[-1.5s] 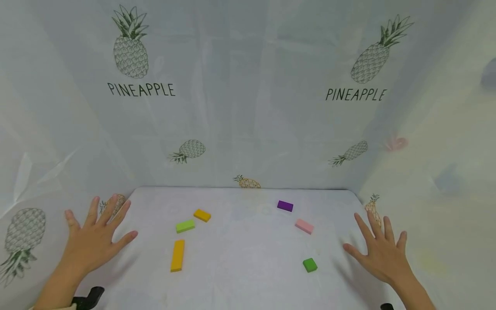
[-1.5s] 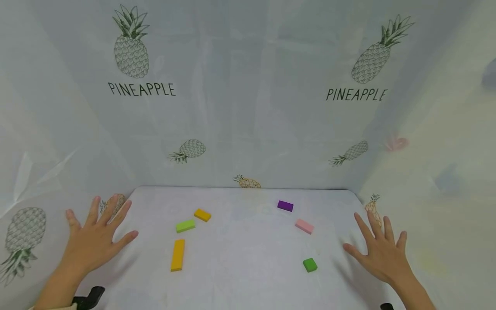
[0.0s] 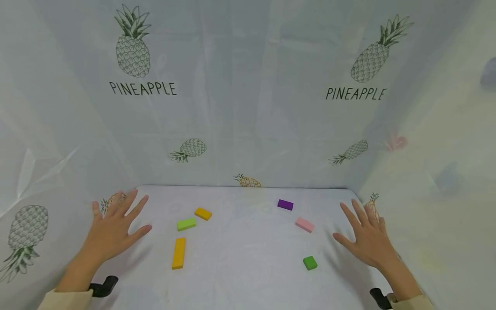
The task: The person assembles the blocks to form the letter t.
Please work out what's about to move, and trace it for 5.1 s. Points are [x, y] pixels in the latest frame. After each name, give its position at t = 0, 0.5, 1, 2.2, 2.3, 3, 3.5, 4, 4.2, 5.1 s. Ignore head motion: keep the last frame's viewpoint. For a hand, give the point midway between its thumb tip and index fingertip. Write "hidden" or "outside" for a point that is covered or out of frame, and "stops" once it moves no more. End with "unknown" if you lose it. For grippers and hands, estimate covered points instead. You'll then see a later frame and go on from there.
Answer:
left hand: [146, 214] [155, 212] [164, 211] [178, 221] [178, 221] [185, 223] [186, 227] stops
right hand: [342, 222] [334, 219] [329, 220] [318, 217] [318, 217] [312, 219] [310, 219] [308, 219] [308, 219] [307, 225]

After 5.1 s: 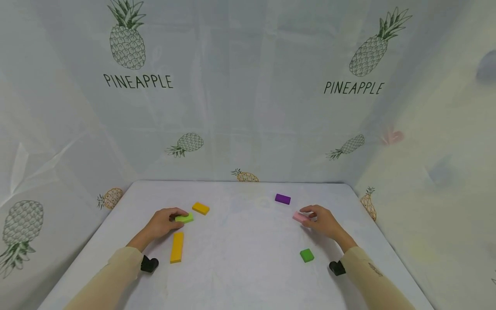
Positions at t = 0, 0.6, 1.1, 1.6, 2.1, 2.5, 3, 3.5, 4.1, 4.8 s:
light green block: [184, 218] [184, 218] [185, 218] [185, 218] [185, 218] [185, 217] [187, 217] [195, 217] [206, 218] [221, 221]
left hand: [184, 223] [184, 224] [184, 223] [184, 223] [184, 223] [184, 223] [187, 221] [195, 221] [206, 222] [222, 225]

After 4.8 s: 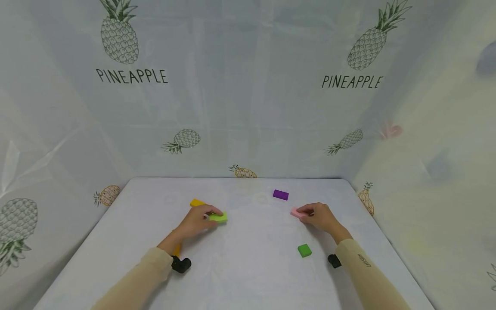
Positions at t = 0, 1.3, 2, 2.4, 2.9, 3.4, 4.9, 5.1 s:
light green block: [219, 218] [238, 219] stops
pink block: [298, 214] [299, 213] [299, 214] [298, 213] [299, 213] [298, 213] [284, 215] [280, 214]
left hand: [220, 222] [240, 223] stops
right hand: [303, 217] [302, 218] [302, 218] [302, 217] [302, 217] [302, 217] [288, 216] [284, 217]

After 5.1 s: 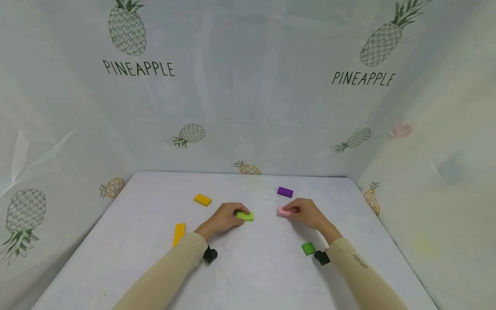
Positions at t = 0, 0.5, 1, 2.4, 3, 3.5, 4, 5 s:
pink block: [285, 212] [277, 212] [269, 214] [261, 216] stops
right hand: [289, 215] [280, 215] [272, 217] [263, 220] stops

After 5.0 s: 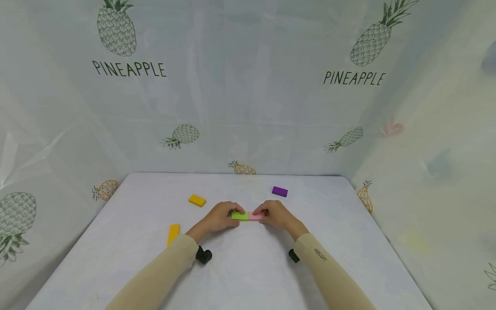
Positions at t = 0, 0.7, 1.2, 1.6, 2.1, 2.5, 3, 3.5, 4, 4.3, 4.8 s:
short yellow block: [197, 201] [197, 201] [197, 201] [197, 201] [198, 201] [198, 201] [198, 201] [198, 201] [205, 200] [212, 200] [225, 200]
left hand: [242, 221] [221, 204] [201, 200] [198, 202] [199, 205] [198, 205] [198, 205] [198, 205] [205, 205] [212, 205] [226, 205]

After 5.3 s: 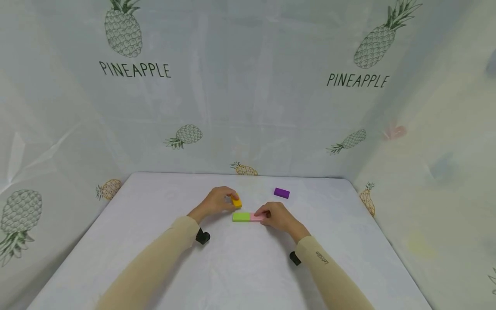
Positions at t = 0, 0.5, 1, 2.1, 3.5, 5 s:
short yellow block: [236, 201] [244, 203] [249, 205] stops
left hand: [237, 207] [246, 208] [249, 209] [250, 208] stops

